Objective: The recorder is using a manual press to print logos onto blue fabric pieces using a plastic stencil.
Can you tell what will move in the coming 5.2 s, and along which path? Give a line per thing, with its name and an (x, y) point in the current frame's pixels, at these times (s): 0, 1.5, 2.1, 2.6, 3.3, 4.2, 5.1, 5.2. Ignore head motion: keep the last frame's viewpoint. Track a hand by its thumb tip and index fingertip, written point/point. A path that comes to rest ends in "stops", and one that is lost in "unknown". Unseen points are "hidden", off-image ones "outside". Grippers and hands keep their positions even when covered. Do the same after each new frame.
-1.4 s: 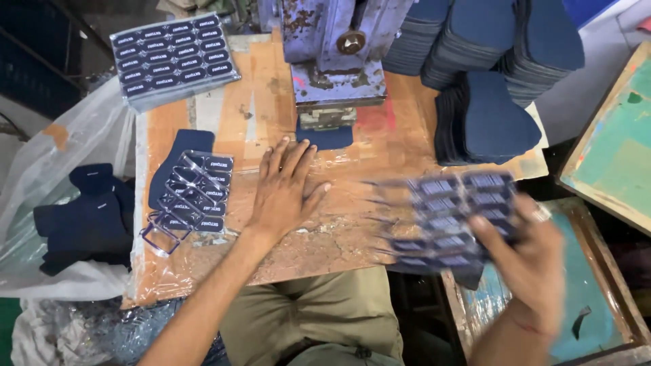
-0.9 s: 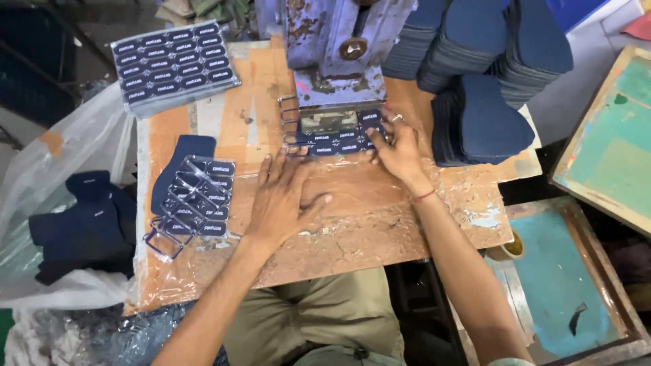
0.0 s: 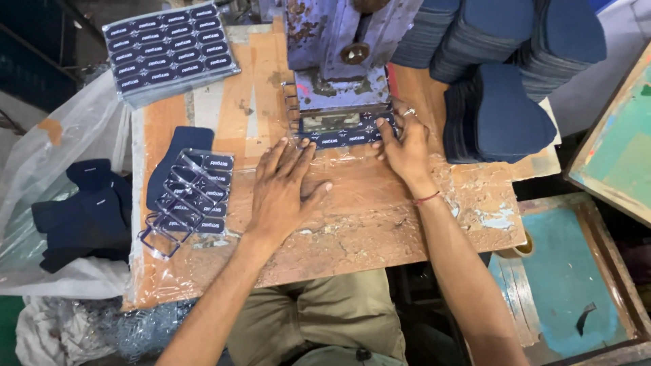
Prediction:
nearly full plastic logo sheet: (341, 124) (337, 127) (337, 127) (337, 127) (283, 188) (169, 210) stops
mostly used plastic logo sheet: (191, 198) (322, 230) (409, 226) (409, 191) (466, 218) (456, 217) (491, 227) (504, 231)
blue fabric piece: (179, 163) (308, 217) (292, 203) hidden hidden hidden hidden hidden
blue fabric piece: (323, 139) (317, 139) (317, 139) (317, 139) (254, 180) (149, 208) stops
blue fabric piece: (512, 116) (512, 116) (512, 116) (512, 116) (512, 116) (336, 160) (329, 136) (331, 136)
left hand: (328, 186)/(309, 144) (282, 174)/(284, 173) (335, 232)/(338, 203) (290, 168)/(258, 129) (247, 241)/(249, 228) (291, 209)/(265, 165) (325, 187)/(311, 149) (325, 186)/(312, 150)
right hand: (379, 119)/(385, 101) (336, 201)/(331, 191) (457, 216)/(455, 210) (451, 187)/(458, 178) (510, 216)/(542, 199) (338, 238)/(348, 190) (513, 231)/(535, 228) (536, 239)/(549, 242)

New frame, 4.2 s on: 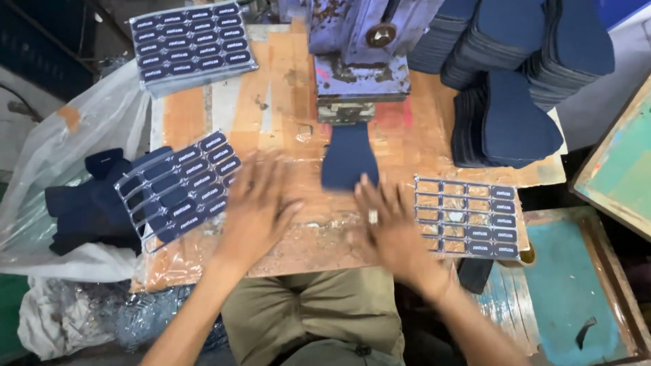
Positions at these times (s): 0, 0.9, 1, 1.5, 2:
mostly used plastic logo sheet: (466, 218) (498, 234) (511, 239) (327, 167) (326, 121)
blue fabric piece: (349, 158) (343, 133) stops
left hand: (303, 201)/(280, 157) (336, 182)/(325, 145) (337, 182)/(326, 146) (333, 192)/(326, 147) (335, 178)/(324, 140)
right hand: (347, 234)/(359, 187) (519, 238)/(542, 237) (543, 247)/(556, 251) (374, 184)/(371, 168) (376, 138)/(381, 115)

